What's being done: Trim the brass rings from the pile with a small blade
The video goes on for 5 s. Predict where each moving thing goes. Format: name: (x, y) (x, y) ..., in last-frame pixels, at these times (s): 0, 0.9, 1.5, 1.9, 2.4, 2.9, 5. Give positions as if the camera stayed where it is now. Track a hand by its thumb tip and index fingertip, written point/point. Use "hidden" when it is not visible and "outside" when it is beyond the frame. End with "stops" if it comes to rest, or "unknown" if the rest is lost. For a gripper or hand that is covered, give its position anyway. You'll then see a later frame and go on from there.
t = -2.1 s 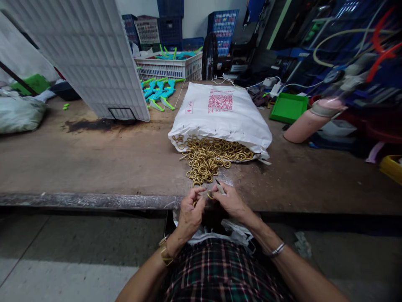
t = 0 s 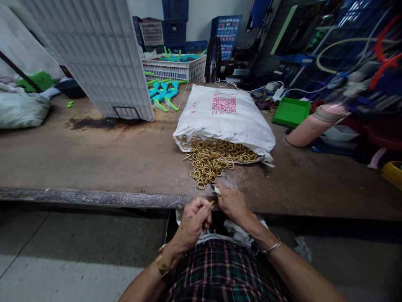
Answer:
small blade with white-wrapped handle: (216, 190) (208, 186) (215, 191) (215, 191) (214, 195) (210, 198) (206, 184)
left hand: (209, 203)/(209, 209) (190, 192)/(190, 196) (207, 194)/(207, 201) stops
right hand: (220, 195)/(216, 192) (208, 188)/(207, 186) (208, 190)/(210, 197) (207, 190)/(210, 199) (213, 196)/(210, 200) (214, 201)/(209, 198) (210, 188)/(205, 181)

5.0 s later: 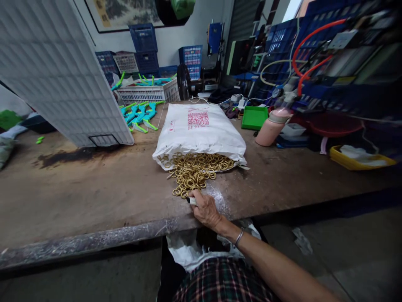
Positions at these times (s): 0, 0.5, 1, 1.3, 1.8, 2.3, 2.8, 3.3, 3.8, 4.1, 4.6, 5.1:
small blade with white-wrapped handle: (192, 200) (194, 199) (207, 193) (208, 190) (209, 191) (209, 194) (206, 204) (204, 197) (197, 191) (197, 192) (203, 201) (204, 198)
handful of brass rings: hidden hidden hidden hidden hidden hidden hidden hidden (192, 219) (191, 218) (188, 211) (189, 211)
brass ring: hidden hidden hidden (198, 192) (201, 194) (202, 201) (202, 200) (207, 205) hidden hidden hidden hidden
right hand: (196, 204)/(190, 198) (197, 202)/(191, 196) (201, 191)/(198, 192) (202, 191)/(203, 197) (203, 192)/(206, 199) (203, 195)/(204, 202) (208, 207)/(202, 207) (209, 202)/(204, 200) (201, 195)/(198, 190) (201, 194)/(198, 192) (200, 202)/(200, 205) (198, 198)/(201, 205)

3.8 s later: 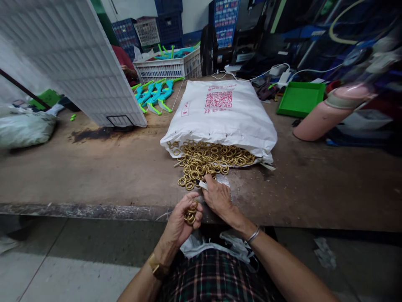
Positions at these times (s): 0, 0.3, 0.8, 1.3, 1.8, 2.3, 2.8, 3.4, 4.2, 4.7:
small blade with white-wrapped handle: (203, 185) (202, 186) (207, 196) (209, 194) (209, 200) (206, 198) (211, 190) (208, 192) (209, 199) (209, 198)
handful of brass rings: (190, 216) (189, 214) (188, 205) (188, 206) (188, 208) (188, 209) (181, 209) (182, 213) (187, 204) (188, 205)
brass ring: hidden hidden hidden hidden (203, 191) (203, 191) (204, 190) (202, 193) (200, 199) (200, 200)
left hand: (194, 200)/(196, 197) (192, 199)/(193, 202) (199, 197)/(199, 198) (202, 199)/(202, 205) (197, 197)/(198, 202) (202, 203)/(201, 211) (183, 193)/(184, 199) (188, 199)/(188, 200) (199, 199)/(199, 202) (199, 201)/(198, 207)
right hand: (206, 189)/(205, 183) (206, 189)/(203, 186) (203, 198)/(203, 200) (201, 193)/(204, 201) (208, 200)/(203, 200) (212, 202)/(206, 197) (207, 192)/(207, 186) (209, 194)/(207, 189) (201, 197)/(201, 199) (201, 196)/(201, 201)

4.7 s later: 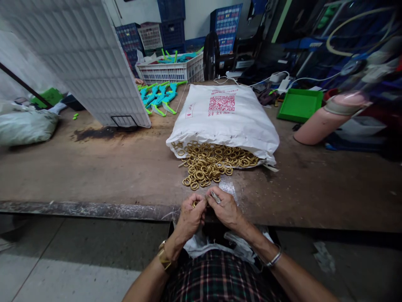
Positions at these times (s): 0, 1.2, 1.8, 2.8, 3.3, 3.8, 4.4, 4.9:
handful of brass rings: (195, 204) (195, 205) (193, 203) (192, 204) (192, 206) (193, 213) (192, 212) (188, 203)
left hand: (207, 200)/(205, 205) (208, 199)/(208, 206) (207, 198)/(206, 204) (206, 198)/(205, 204) (204, 199)/(204, 206) (198, 196)/(200, 200) (198, 196)/(199, 197) (201, 196)/(202, 200)
right hand: (207, 195)/(208, 200) (209, 194)/(212, 202) (209, 193)/(211, 203) (209, 194)/(211, 203) (209, 195)/(211, 203) (200, 198)/(200, 204) (201, 197)/(204, 205) (199, 198)/(204, 206)

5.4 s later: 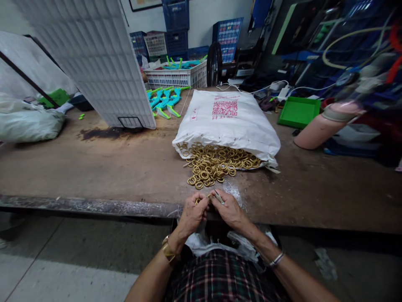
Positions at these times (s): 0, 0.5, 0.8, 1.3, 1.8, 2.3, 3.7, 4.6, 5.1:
small blade with white-wrapped handle: (219, 198) (219, 193) (218, 193) (217, 191) (217, 192) (218, 194) (211, 205) (220, 198) (209, 209)
handful of brass rings: (197, 202) (197, 202) (199, 203) (199, 203) (199, 203) (199, 206) (197, 207) (193, 214) (195, 215)
brass ring: (210, 196) (209, 195) (209, 195) (208, 195) (207, 195) (209, 199) (206, 202) (201, 207) (203, 209)
left hand: (210, 197)/(208, 203) (210, 196)/(208, 203) (210, 197)/(209, 204) (209, 198)/(209, 203) (211, 199)/(211, 203) (210, 201)/(210, 207) (207, 202)/(206, 208) (205, 209)/(204, 216) (202, 210)/(202, 217)
right hand: (210, 196)/(210, 201) (209, 194)/(210, 201) (209, 193)/(210, 200) (208, 193)/(212, 201) (208, 192)/(211, 200) (210, 194)/(212, 205) (215, 209)/(209, 207) (218, 200)/(214, 201) (215, 214)/(209, 208)

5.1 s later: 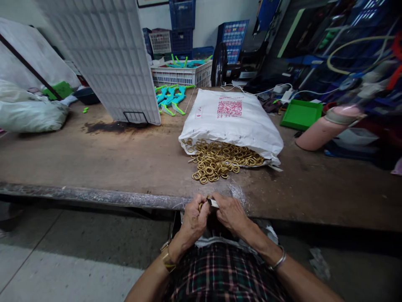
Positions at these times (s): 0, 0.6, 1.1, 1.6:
small blade with white-wrapped handle: (214, 203) (225, 190) (219, 196) (221, 193)
handful of brass rings: (201, 206) (198, 208) (199, 210) (201, 216)
right hand: (220, 207)/(213, 202) (217, 188)/(216, 197) (209, 196)/(215, 208) (212, 196)/(216, 207)

